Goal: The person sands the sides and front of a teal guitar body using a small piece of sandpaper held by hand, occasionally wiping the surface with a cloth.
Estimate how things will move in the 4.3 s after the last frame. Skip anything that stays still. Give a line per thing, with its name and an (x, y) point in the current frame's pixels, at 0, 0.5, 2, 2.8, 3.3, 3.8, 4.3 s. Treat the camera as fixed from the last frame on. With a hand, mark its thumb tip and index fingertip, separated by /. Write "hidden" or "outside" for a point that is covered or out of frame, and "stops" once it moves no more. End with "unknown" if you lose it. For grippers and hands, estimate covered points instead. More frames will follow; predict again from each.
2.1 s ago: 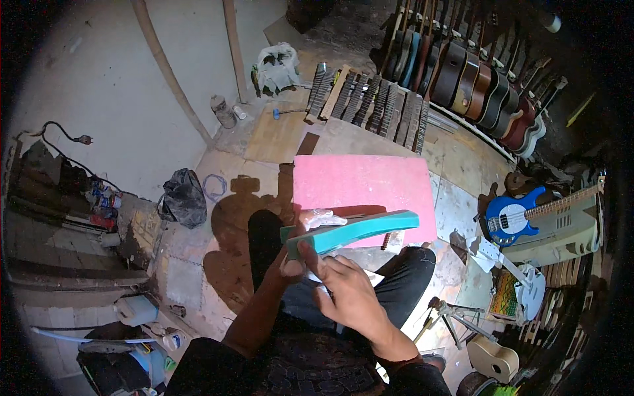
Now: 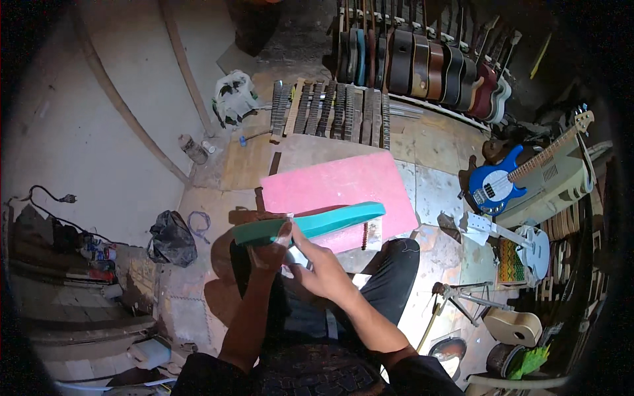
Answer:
teal guitar body: (309, 224) (311, 221) (277, 223) (272, 226) (278, 218) (289, 220) (307, 183)
small worn white sandpaper piece: (296, 257) (375, 224) (357, 247) (353, 254) (370, 249) (369, 272) (361, 263)
left hand: (284, 228)/(270, 218) (272, 228)/(267, 221) (196, 207)/(195, 203) (193, 209)/(196, 206) (237, 204)/(218, 201) (229, 172)/(232, 176) (303, 204)/(290, 188)
right hand: (296, 264)/(294, 219) (375, 227)/(386, 198) (366, 228)/(356, 226) (358, 232)/(352, 231) (369, 234)/(366, 231) (370, 257)/(364, 253) (357, 265)/(361, 247)

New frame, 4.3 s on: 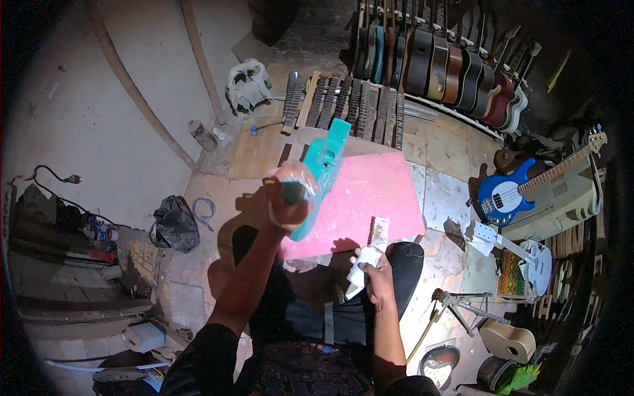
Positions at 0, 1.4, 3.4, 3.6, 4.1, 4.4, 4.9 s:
teal guitar body: (317, 178) (293, 192) (325, 222) (326, 224) (321, 218) stops
small worn white sandpaper piece: (365, 263) (365, 229) (359, 194) stops
large sandpaper sheet: (329, 285) (329, 285) (454, 231) (467, 238) (442, 258) (392, 251) (397, 240)
left hand: (311, 200)/(299, 182) (252, 178)/(244, 175) (290, 199)/(284, 197) (298, 206)/(290, 201) (417, 278)/(425, 251) (403, 264)/(403, 249) (373, 245)/(372, 235)
right hand: (361, 266)/(366, 247) (361, 228)/(367, 219) (468, 267)/(479, 256) (487, 274)/(500, 263) (469, 278)/(478, 276) (408, 237)/(411, 232) (396, 233)/(406, 232)

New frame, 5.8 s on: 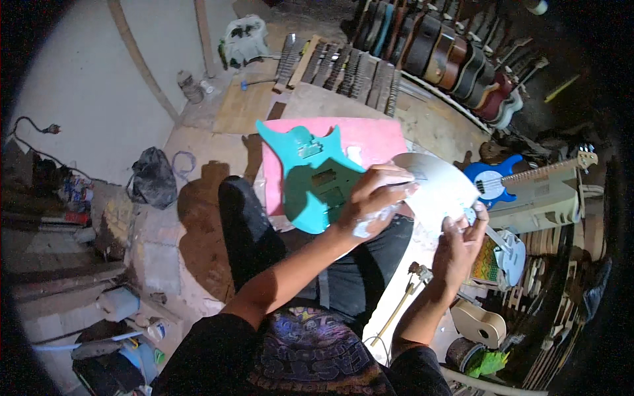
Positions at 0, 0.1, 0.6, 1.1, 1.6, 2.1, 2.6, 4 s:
large sandpaper sheet: (434, 188) (432, 195) (370, 227) (366, 228) (361, 230) (349, 224) (355, 219) (344, 217)
left hand: (401, 200)/(413, 189) (393, 193)/(409, 186) (371, 210)/(384, 199) (374, 217)/(383, 207) (373, 226)/(383, 215) (371, 226)/(379, 217) (366, 235)/(372, 227) (368, 222)/(377, 215)
right hand: (446, 220)/(472, 200) (441, 220)/(475, 201) (408, 219)/(410, 207) (399, 223)/(397, 210) (395, 226)/(396, 212) (390, 214)/(390, 212) (402, 215)/(398, 203) (385, 195)/(382, 202)

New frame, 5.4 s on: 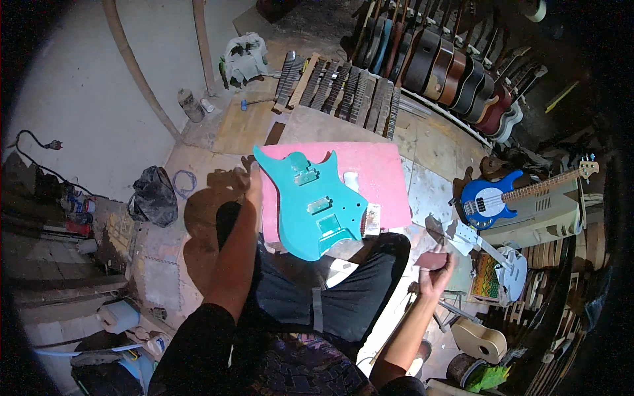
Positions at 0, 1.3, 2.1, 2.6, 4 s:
teal guitar body: (314, 203) (310, 179) (346, 192) (355, 201) (354, 203)
small red-brown sandpaper piece with white back: (432, 257) (341, 247) (339, 233) (317, 231) (315, 240)
left hand: (259, 165)/(253, 164) (231, 109)/(235, 113) (294, 220)/(299, 193) (294, 238)/(300, 211) (290, 240)/(303, 213)
right hand: (455, 253)/(446, 248) (341, 235)/(339, 221) (335, 250)/(335, 228) (322, 271)/(313, 239) (321, 275)/(309, 243)

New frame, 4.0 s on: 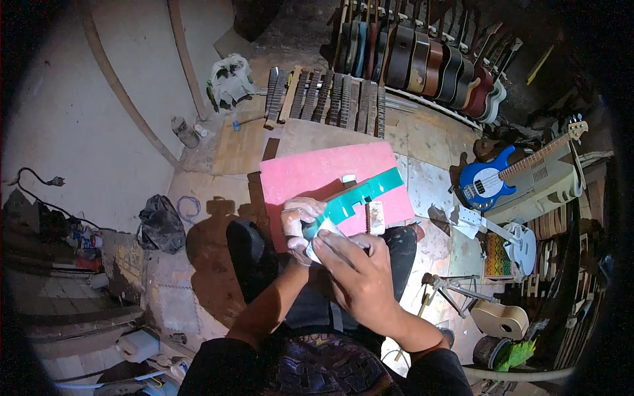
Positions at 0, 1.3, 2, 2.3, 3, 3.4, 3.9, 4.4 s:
small red-brown sandpaper piece with white back: (323, 238) (330, 222) (320, 239) (322, 243) (334, 224) (327, 246) (338, 224) (338, 223)
left hand: (299, 241)/(308, 215) (312, 250)/(315, 233) (307, 240)/(311, 228) (307, 238)/(311, 228) (302, 227)/(306, 221) (306, 230)/(306, 219) (298, 232)/(301, 229) (299, 240)/(293, 222)
right hand: (334, 270)/(318, 241) (337, 265)/(322, 236) (334, 272)/(322, 237) (335, 270)/(324, 235) (339, 263)/(328, 227) (337, 271)/(322, 238) (337, 268)/(328, 233) (340, 267)/(329, 234)

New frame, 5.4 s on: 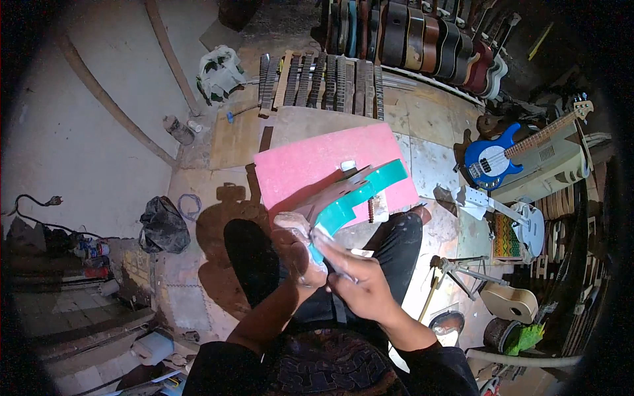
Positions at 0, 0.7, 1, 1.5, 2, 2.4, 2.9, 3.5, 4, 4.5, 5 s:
teal guitar body: (349, 198) (350, 200) (349, 197) (340, 178) (331, 173) (328, 171) (329, 172) (335, 172) (332, 170) (331, 167) (326, 168)
small red-brown sandpaper piece with white back: (322, 241) (332, 220) (334, 217) (305, 209) (315, 185) (292, 184) (302, 182) (304, 183) (304, 181) (314, 180) (294, 185)
left hand: (320, 255)/(312, 239) (319, 254)/(311, 233) (316, 242)/(304, 225) (271, 196)/(276, 191) (266, 173)/(268, 176) (263, 161)/(273, 171) (257, 157)/(278, 162) (258, 164)/(279, 167) (260, 160)/(277, 163) (257, 159)/(268, 160) (252, 157)/(259, 158)
right hand: (341, 271)/(317, 237) (343, 264)/(323, 230) (339, 261)/(323, 227) (307, 253)/(298, 212) (296, 230)/(300, 186) (279, 227)/(289, 182) (271, 223)/(291, 177) (284, 223)/(289, 179) (290, 215)/(297, 177) (286, 207)/(296, 176) (294, 215)/(291, 181)

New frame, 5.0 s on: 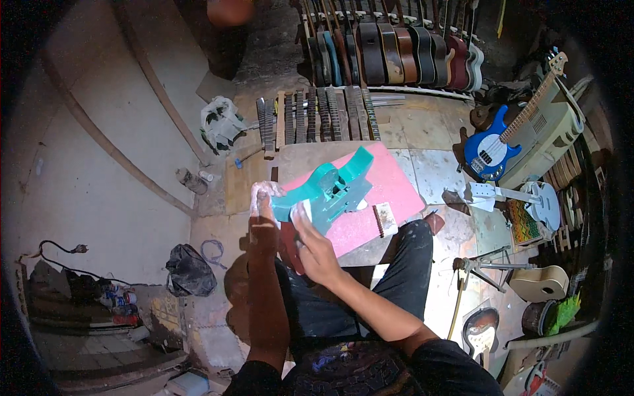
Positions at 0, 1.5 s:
left hand: (262, 192)/(269, 194) (274, 207)/(278, 200)
right hand: (307, 239)/(298, 209) (324, 242)/(309, 205)

